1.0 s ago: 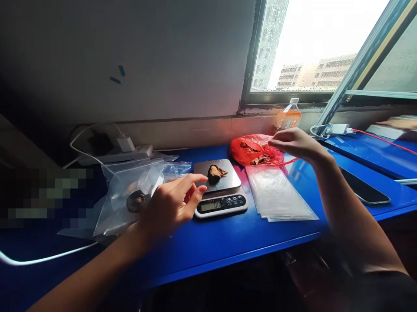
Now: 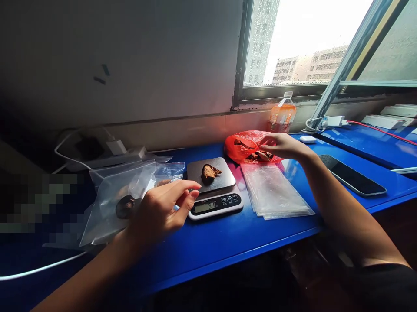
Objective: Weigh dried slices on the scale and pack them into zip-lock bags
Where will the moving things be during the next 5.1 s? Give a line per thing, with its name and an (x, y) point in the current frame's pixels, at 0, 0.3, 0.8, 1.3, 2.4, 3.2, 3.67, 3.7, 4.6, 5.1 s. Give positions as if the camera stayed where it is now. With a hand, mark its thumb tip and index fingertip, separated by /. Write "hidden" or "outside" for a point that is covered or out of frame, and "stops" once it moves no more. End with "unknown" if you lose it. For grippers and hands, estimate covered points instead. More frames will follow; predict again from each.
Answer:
dark curled dried slice: hidden hidden hidden (259, 142) (218, 167) stops
left hand: (194, 193)/(197, 190) (194, 192)/(199, 191) (194, 198)/(204, 198) (195, 201)/(202, 200) (196, 198)/(203, 200) (159, 175)/(166, 174) (162, 177)/(169, 176) (162, 177)/(169, 176) (170, 180)/(175, 179) (169, 182)/(176, 181)
right hand: (261, 150)/(259, 150) (255, 138)/(248, 129) (243, 146)/(240, 144) (260, 147)/(262, 148) (261, 147)/(263, 154) (258, 152)/(255, 155) (255, 151)/(254, 153) (253, 153)/(254, 155) (247, 159)/(247, 161) (254, 153)/(254, 157)

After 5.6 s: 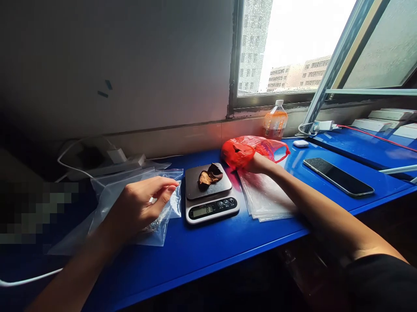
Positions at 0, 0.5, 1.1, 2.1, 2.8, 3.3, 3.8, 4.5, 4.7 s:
small brown dried slice: hidden (261, 137) (218, 170) (211, 175) stops
clear zip-lock bag: (265, 196) (265, 196) (265, 196) (265, 196) (265, 196) (265, 196) (269, 191) (240, 198) (194, 221)
left hand: (171, 188)/(177, 187) (171, 188)/(177, 187) (172, 188)/(177, 186) (175, 190)/(179, 189) (178, 193)/(182, 192) (180, 193)/(184, 193) (180, 194)/(184, 194) (200, 184)/(198, 165) (198, 171)/(203, 167)
right hand: (239, 164)/(232, 160) (260, 140)/(263, 136) (221, 168)/(223, 166) (265, 152)/(263, 154) (265, 148)/(257, 151) (274, 161)/(269, 167) (259, 176)/(253, 179) (252, 161)/(240, 162) (216, 172)/(204, 171)

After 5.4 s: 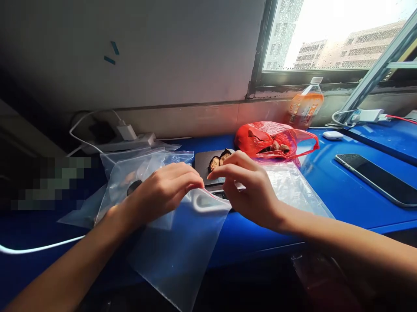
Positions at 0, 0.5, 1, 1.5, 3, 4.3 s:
clear zip-lock bag: (182, 243) (178, 243) (168, 259) (167, 271) (166, 274) (171, 268)
left hand: (196, 185)/(201, 189) (195, 183)/(200, 189) (199, 193)/(205, 198) (195, 222)/(195, 224) (195, 212)/(194, 224) (192, 204)/(196, 212)
right hand: (228, 177)/(210, 185) (209, 201)/(205, 190) (206, 199)/(211, 189) (212, 207)/(205, 192) (219, 191)/(220, 203) (223, 183)/(211, 192)

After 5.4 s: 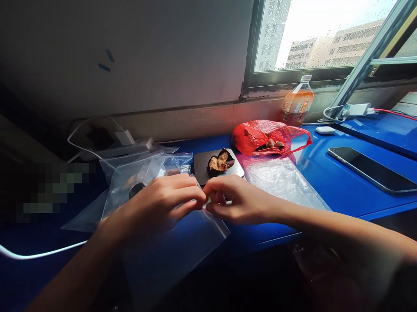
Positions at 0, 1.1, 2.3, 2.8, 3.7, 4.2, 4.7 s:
round dried slice with tan face: (213, 165) (213, 165) (210, 175) (200, 180) hidden hidden hidden
clear zip-lock bag: (173, 244) (168, 181) (165, 179) (166, 182) (194, 195) (199, 198) (210, 209)
left hand: (197, 201)/(201, 208) (201, 205)/(203, 156) (204, 203)/(203, 154) (206, 201)/(197, 147) (176, 156)/(175, 155) (176, 162)/(172, 170) (189, 168)/(187, 170)
right hand: (213, 210)/(208, 210) (223, 154)/(224, 138) (212, 174)/(208, 172) (202, 179)/(200, 176) (218, 158)/(217, 160) (224, 162)/(217, 151) (193, 169)/(178, 157)

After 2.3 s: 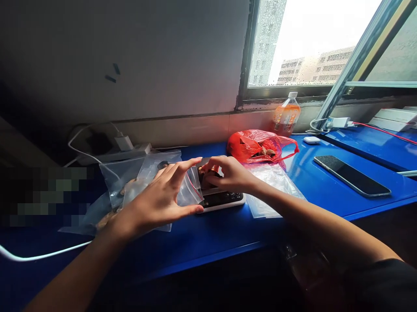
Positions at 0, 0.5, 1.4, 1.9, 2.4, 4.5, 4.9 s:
round dried slice with tan face: (207, 179) (199, 182) hidden hidden hidden hidden hidden
clear zip-lock bag: (164, 184) (165, 186) (192, 200) (196, 202) (206, 213) (135, 176) (133, 176)
left hand: (201, 206)/(202, 160) (203, 204)/(196, 154) (177, 161)/(175, 160) (176, 167)/(173, 174) (189, 172)/(186, 175) (115, 146)/(106, 141) (144, 153)/(137, 146)
right hand: (209, 179)/(206, 177) (200, 182)/(199, 180) (215, 164)/(214, 166) (220, 168)/(214, 157) (192, 174)/(179, 162) (282, 136)/(273, 126) (259, 151)/(254, 152)

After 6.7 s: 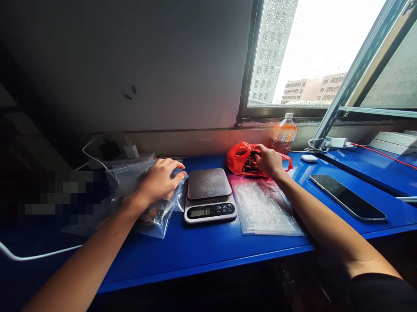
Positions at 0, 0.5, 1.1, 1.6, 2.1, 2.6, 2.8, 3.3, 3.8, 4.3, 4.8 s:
long dried slice: hidden hidden hidden (253, 159) (255, 155) (256, 132) (217, 167) (208, 183) stops
left hand: (184, 172)/(184, 171) (185, 174)/(186, 172) (185, 173)/(185, 171) (197, 179)/(198, 175) (205, 188)/(206, 184) (225, 210)/(230, 206) (203, 179)/(204, 177) (198, 179)/(199, 178) (201, 180)/(200, 180) (200, 179)/(200, 178) (198, 178)/(199, 177)
right hand: (257, 156)/(255, 151) (246, 162)/(249, 167) (258, 151)/(258, 158) (261, 159)/(262, 165) (259, 154)/(261, 159) (266, 134)/(260, 135) (227, 162)/(221, 167) (215, 175)/(213, 175) (253, 155)/(242, 149) (270, 145)/(262, 145) (271, 141)/(263, 143)

